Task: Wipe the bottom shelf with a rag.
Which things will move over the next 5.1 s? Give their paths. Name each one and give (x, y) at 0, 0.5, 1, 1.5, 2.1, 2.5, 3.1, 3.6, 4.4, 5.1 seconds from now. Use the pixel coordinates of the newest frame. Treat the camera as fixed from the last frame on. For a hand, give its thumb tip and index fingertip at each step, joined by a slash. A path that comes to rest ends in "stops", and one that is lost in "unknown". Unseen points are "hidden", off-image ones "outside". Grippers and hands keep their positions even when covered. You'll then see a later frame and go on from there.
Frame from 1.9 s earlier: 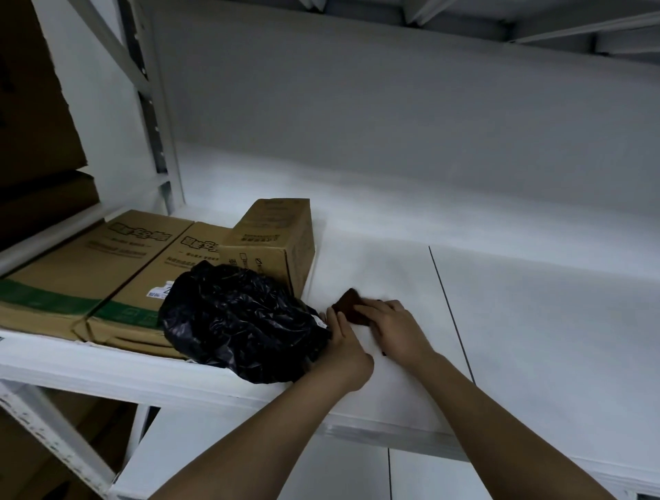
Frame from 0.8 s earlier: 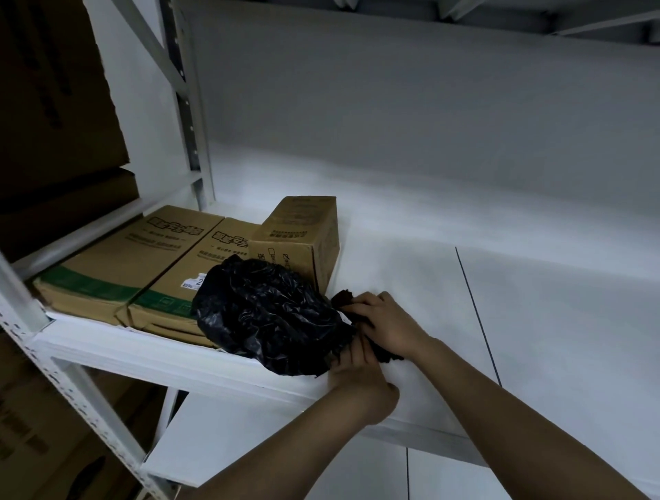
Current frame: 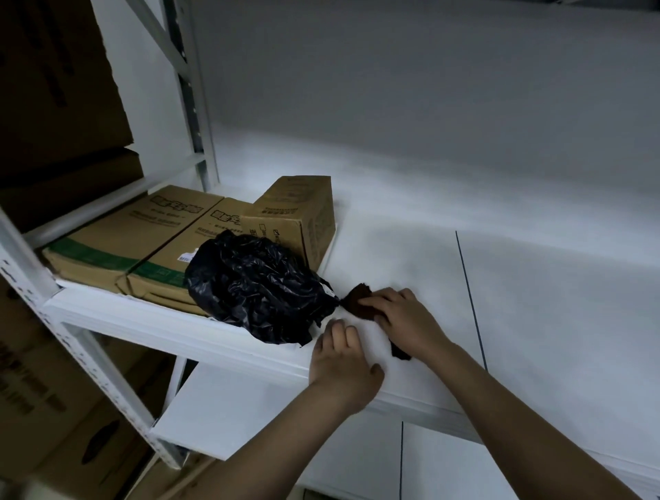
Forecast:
dark brown rag: (364, 306) (343, 335) (348, 333) (378, 329) (456, 332) (466, 350) (485, 369) (449, 346) (329, 338) (318, 347)
left hand: (377, 354)/(348, 314) (371, 372)/(336, 339) (369, 381)/(340, 338) (383, 368)/(367, 327) (424, 369)/(401, 325) (433, 378)/(409, 333) (429, 381)/(404, 334) (383, 380)/(365, 334) (331, 384)/(339, 376) (286, 406)/(288, 365)
right hand: (375, 309)/(358, 292) (349, 341)/(331, 323) (359, 349)/(345, 327) (396, 341)/(379, 318) (472, 354)/(459, 318) (484, 379)/(470, 343) (484, 424)/(487, 386) (456, 371)/(458, 336) (322, 344)/(320, 318) (330, 361)/(321, 335)

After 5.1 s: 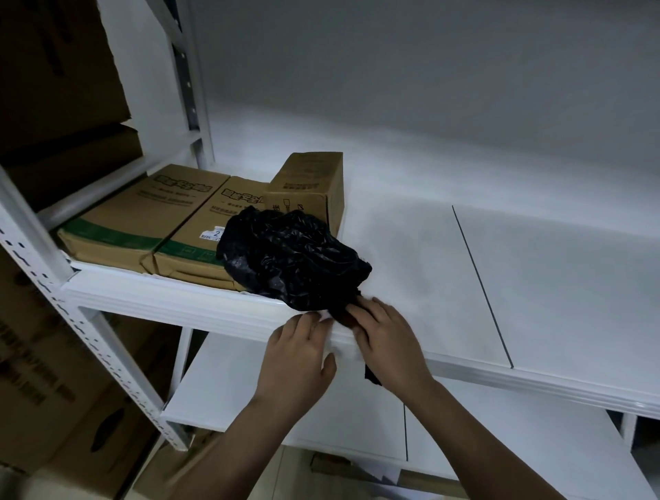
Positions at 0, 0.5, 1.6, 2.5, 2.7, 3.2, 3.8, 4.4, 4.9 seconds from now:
dark brown rag: (348, 313) (337, 333) (382, 337) (442, 337) (462, 340) (456, 323) (454, 299) (377, 283) (354, 332)
left hand: (325, 367)/(323, 331) (318, 371)/(313, 343) (348, 345)/(337, 324) (405, 354)/(391, 332) (421, 356)/(407, 333) (421, 355)/(405, 334) (396, 347)/(385, 330) (360, 348)/(359, 336) (349, 343)/(350, 335)
right hand: (361, 324)/(350, 302) (361, 370)/(341, 334) (407, 375)/(388, 338) (456, 369)/(445, 332) (478, 384)/(471, 340) (478, 348)/(463, 314) (464, 317)/(457, 287) (387, 299)/(372, 269) (377, 339)/(347, 324)

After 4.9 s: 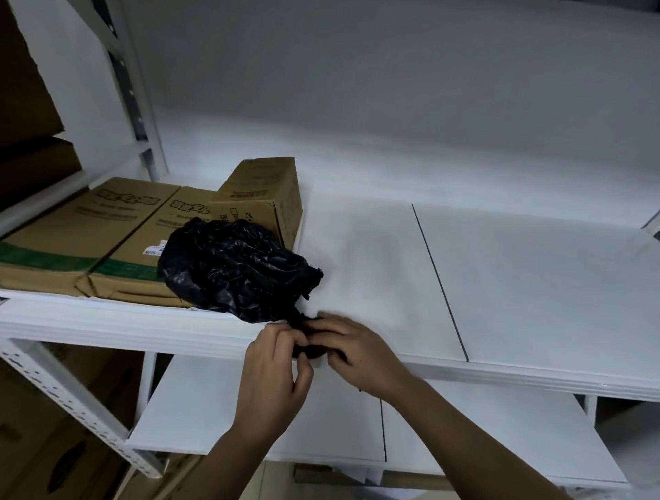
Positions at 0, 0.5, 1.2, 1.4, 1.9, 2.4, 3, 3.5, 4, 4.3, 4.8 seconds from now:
dark brown rag: (309, 340) (313, 302) (395, 273) (342, 277) (430, 265) (320, 281) (401, 279) (404, 228) (368, 173) (308, 147) (191, 127)
left hand: (300, 353)/(303, 344) (320, 350)/(322, 341) (351, 343)/(357, 320) (349, 341)/(355, 318) (354, 325)/(361, 304) (332, 326)/(342, 324) (379, 295)/(386, 279) (420, 194)/(430, 210) (378, 151)/(381, 164) (312, 138)/(312, 148) (157, 118)/(153, 120)
right hand: (333, 345)/(302, 332) (333, 310)/(313, 288) (392, 290)/(398, 263) (352, 299)/(342, 272) (422, 280)/(432, 257) (322, 292)/(312, 272) (404, 274)/(397, 264) (406, 193)/(396, 189) (391, 124)/(379, 140) (326, 114)/(323, 112) (224, 98)/(243, 97)

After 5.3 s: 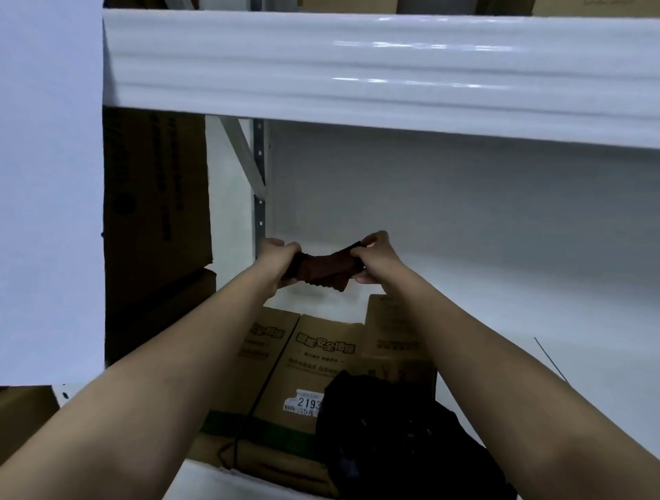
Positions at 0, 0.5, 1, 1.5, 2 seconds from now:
dark brown rag: (326, 268) (303, 277) (290, 289) (289, 300) (284, 301)
left hand: (300, 249)/(289, 243) (288, 250)/(286, 259) (281, 262)/(280, 271) stops
right hand: (355, 251)/(365, 242) (321, 268)/(320, 266) (302, 276)/(305, 278) (297, 289)/(296, 290) (298, 294)/(300, 293)

